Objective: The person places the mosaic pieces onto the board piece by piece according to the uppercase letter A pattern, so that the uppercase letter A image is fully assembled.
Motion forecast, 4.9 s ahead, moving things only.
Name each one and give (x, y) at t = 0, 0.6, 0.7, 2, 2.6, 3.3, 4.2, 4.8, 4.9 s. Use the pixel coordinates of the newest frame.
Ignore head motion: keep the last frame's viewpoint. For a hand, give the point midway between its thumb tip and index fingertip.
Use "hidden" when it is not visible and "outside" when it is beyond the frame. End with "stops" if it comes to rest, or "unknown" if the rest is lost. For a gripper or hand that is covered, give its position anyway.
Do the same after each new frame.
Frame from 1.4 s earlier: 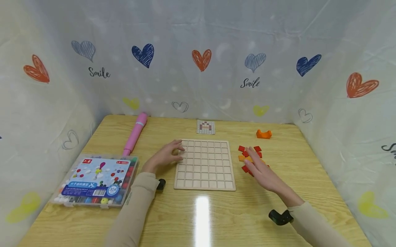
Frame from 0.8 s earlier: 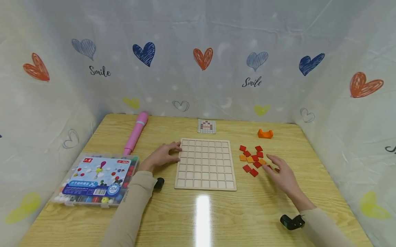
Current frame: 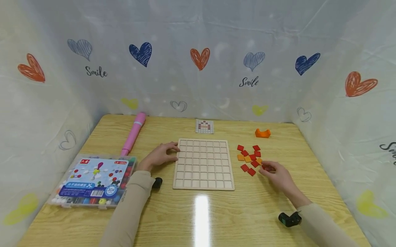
red square mosaic tile: (251, 172) (251, 171) (251, 171) (212, 144) (205, 143) stops
right hand: (259, 167) (251, 173) (251, 173) (211, 144) (205, 142) (202, 143) (205, 143) (232, 157) (237, 159)

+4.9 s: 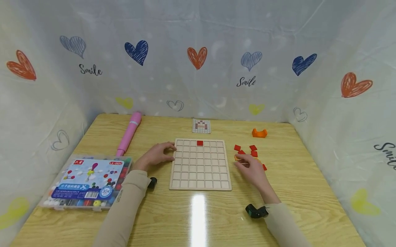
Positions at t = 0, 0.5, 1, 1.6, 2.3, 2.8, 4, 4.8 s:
red square mosaic tile: (264, 167) (264, 167) (263, 166) (263, 168) (241, 153) (209, 150) (193, 148) (193, 148)
right hand: (234, 159) (263, 167) (261, 167) (261, 169) (240, 157) (206, 151) (192, 147) (194, 148)

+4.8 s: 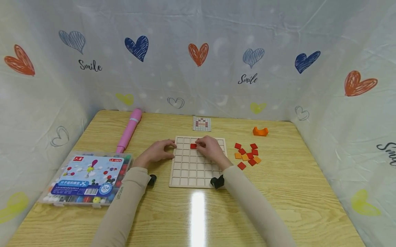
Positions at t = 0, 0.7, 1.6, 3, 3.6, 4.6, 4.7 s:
red square mosaic tile: (242, 166) (242, 166) (242, 166) (240, 164) (225, 148) (208, 146) (208, 146)
right hand: (195, 146) (234, 164) (242, 167) (240, 165) (224, 149) (207, 146) (207, 146)

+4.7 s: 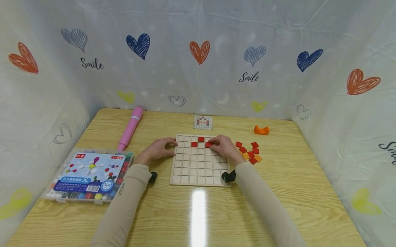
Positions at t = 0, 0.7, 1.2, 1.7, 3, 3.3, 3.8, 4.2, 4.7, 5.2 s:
red square mosaic tile: (253, 161) (253, 161) (253, 161) (253, 161) (253, 161) (252, 159) (251, 162) (249, 164) (244, 161) (220, 149)
right hand: (208, 144) (208, 145) (210, 143) (230, 159) (255, 161) (253, 160) (250, 163) (249, 166) (242, 161) (219, 150)

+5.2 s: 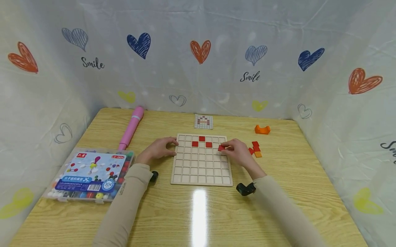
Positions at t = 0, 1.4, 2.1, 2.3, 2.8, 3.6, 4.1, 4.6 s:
red square mosaic tile: (221, 148) (187, 149) stops
right hand: (219, 149) (187, 149) (190, 148) (196, 148) (239, 148) (259, 145) (255, 143) (254, 143)

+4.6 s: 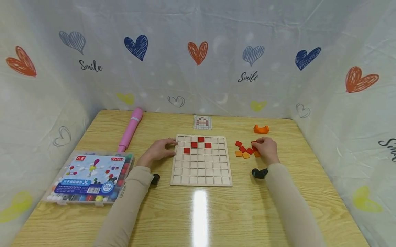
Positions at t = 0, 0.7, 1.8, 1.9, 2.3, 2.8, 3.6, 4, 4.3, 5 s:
red square mosaic tile: (254, 143) (265, 146) (263, 150) (257, 149) (228, 154) (197, 156) (186, 157) stops
right hand: (253, 143) (263, 146) (261, 150) (256, 149) (226, 154) (196, 156) (184, 157) (185, 157) (189, 154) (215, 153)

